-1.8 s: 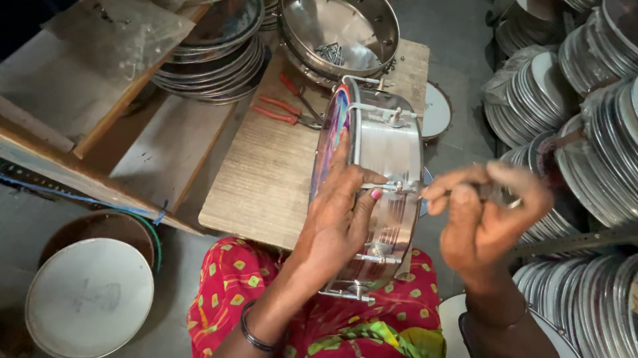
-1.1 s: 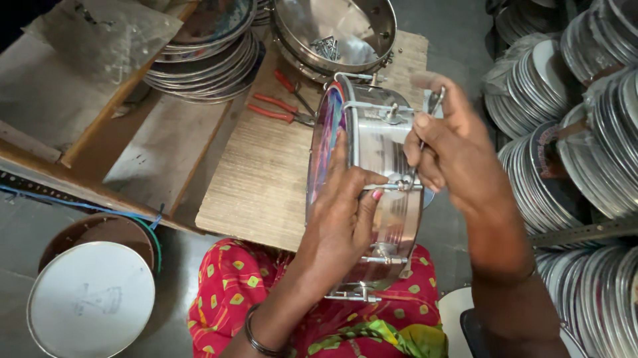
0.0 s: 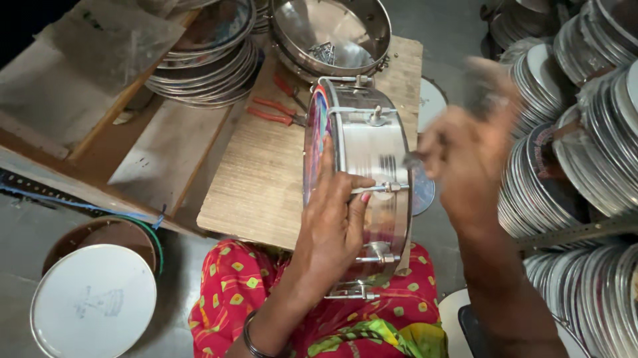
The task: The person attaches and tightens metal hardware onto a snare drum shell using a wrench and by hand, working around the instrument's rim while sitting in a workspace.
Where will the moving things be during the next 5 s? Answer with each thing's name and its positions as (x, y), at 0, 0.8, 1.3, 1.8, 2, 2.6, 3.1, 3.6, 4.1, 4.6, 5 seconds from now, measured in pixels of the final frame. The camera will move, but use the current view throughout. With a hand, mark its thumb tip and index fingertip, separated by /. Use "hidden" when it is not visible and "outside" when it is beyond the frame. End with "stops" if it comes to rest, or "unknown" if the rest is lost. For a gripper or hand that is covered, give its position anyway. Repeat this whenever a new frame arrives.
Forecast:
steel snare drum with colorful head: (359, 184) (363, 194) (365, 197) (367, 198) (367, 197) (369, 187) (367, 185) (373, 193) stops
small metal wrench: (447, 129) (406, 152) (462, 220) (448, 168) (470, 229) (473, 242) (461, 202) (514, 215) (464, 218) (493, 227) (475, 232)
left hand: (363, 194)/(367, 179) (371, 214)/(374, 199) (373, 224)/(374, 205) (375, 222)/(376, 206) (372, 221)/(373, 206) (373, 223)/(378, 202) (379, 220)/(381, 202) (378, 222)/(380, 210) (380, 228)/(382, 209) (376, 230)/(380, 215) (382, 233)/(382, 216)
right hand: (429, 117)/(442, 75) (394, 137)/(380, 112) (460, 211)/(493, 190) (440, 153)/(445, 109) (475, 207)/(486, 187) (462, 244)/(441, 231) (458, 198)/(459, 181) (486, 203)/(567, 169) (457, 212)/(501, 185) (497, 229)/(569, 205) (463, 232)/(508, 207)

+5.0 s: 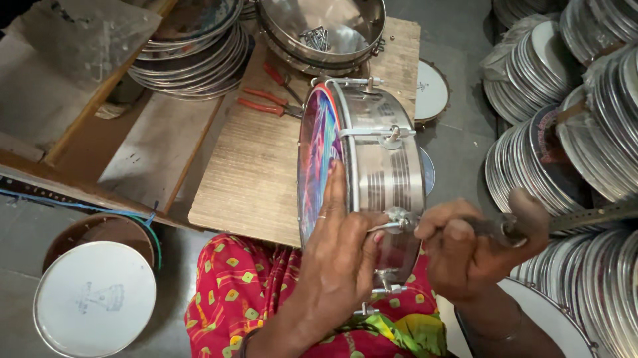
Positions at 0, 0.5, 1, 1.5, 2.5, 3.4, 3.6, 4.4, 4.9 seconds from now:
steel snare drum with colorful head: (361, 189) (370, 201) (367, 203) (358, 193) (356, 189) (357, 200) (360, 186) (355, 189) (347, 203)
small metal wrench: (471, 227) (419, 173) (500, 239) (460, 254) (466, 223) (472, 224) (451, 181) (451, 261) (440, 207)
left hand: (375, 230)/(374, 213) (384, 244)/(383, 228) (376, 253)/(384, 234) (364, 237)/(364, 221) (370, 236)/(370, 217) (364, 239)/(366, 226) (366, 232)/(369, 220) (366, 233)/(367, 220) (361, 234)/(359, 219)
right hand: (459, 227)/(504, 200) (406, 159)/(398, 114) (501, 228)/(547, 184) (452, 260)/(504, 237) (473, 221)/(502, 195) (462, 220)/(486, 182) (437, 190)/(437, 151) (464, 272)/(445, 266) (441, 189)/(456, 159)

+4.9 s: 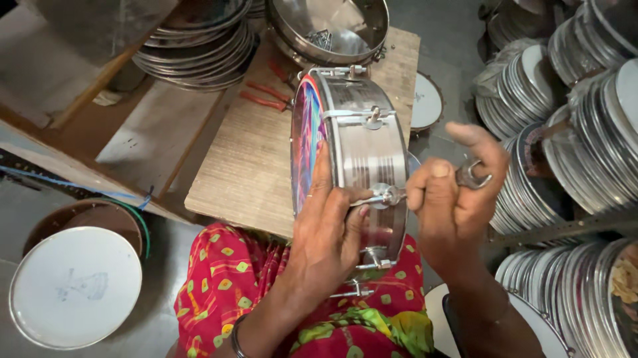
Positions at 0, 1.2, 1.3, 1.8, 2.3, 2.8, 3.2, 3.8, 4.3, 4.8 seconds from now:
steel snare drum with colorful head: (351, 177) (351, 193) (352, 194) (361, 201) (371, 190) (351, 210) (353, 208) (355, 207) (362, 212) (366, 197)
small metal wrench: (439, 183) (404, 283) (406, 283) (430, 249) (459, 208) (481, 197) (434, 177) (442, 221) (421, 155) (459, 172)
left hand: (363, 207)/(362, 192) (349, 187)/(350, 170) (346, 187)/(351, 169) (360, 211)/(364, 199) (361, 211)/(362, 193) (364, 225)/(365, 208) (364, 225)/(366, 211) (356, 217)/(361, 196) (366, 224)/(372, 208) (363, 210)/(365, 192)
right hand: (441, 167)/(457, 138) (408, 302)/(447, 298) (427, 301)/(439, 285) (502, 231)/(525, 204) (441, 205)/(465, 170) (468, 183)/(498, 134) (450, 150)/(463, 110) (446, 216)/(471, 202) (408, 142)/(387, 117) (446, 167)/(465, 131)

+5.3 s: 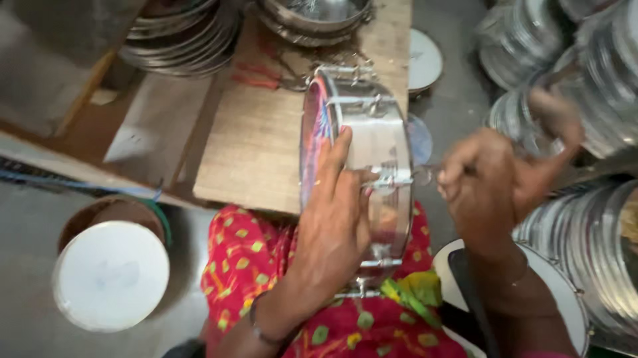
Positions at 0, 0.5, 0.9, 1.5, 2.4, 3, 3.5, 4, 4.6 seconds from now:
steel snare drum with colorful head: (357, 179) (355, 174) (357, 180) (354, 165) (347, 168) (353, 148) (353, 146) (347, 145) (341, 193)
small metal wrench: (477, 161) (424, 143) (463, 163) (455, 188) (436, 159) (461, 116) (462, 144) (449, 144) (467, 140)
left hand: (363, 186)/(364, 173) (358, 168)/(360, 152) (353, 171)/(362, 157) (357, 186)/(361, 170) (352, 175)/(355, 151) (358, 176)/(369, 144) (350, 164)/(354, 135) (362, 152)/(357, 136) (347, 189)/(274, 132)
right hand: (491, 137)/(524, 92) (441, 131)/(485, 97) (440, 153)/(456, 136) (456, 170)/(441, 138) (448, 158)/(482, 120) (464, 92)/(498, 42) (471, 155)/(514, 123) (450, 127)/(494, 93) (484, 117)/(478, 95)

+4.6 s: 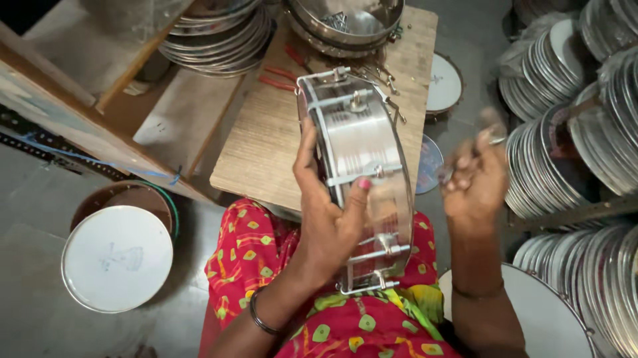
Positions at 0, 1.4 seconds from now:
left hand: (362, 177)/(308, 125) (335, 158)/(334, 148)
right hand: (488, 135)/(483, 116) (366, 194)/(354, 197)

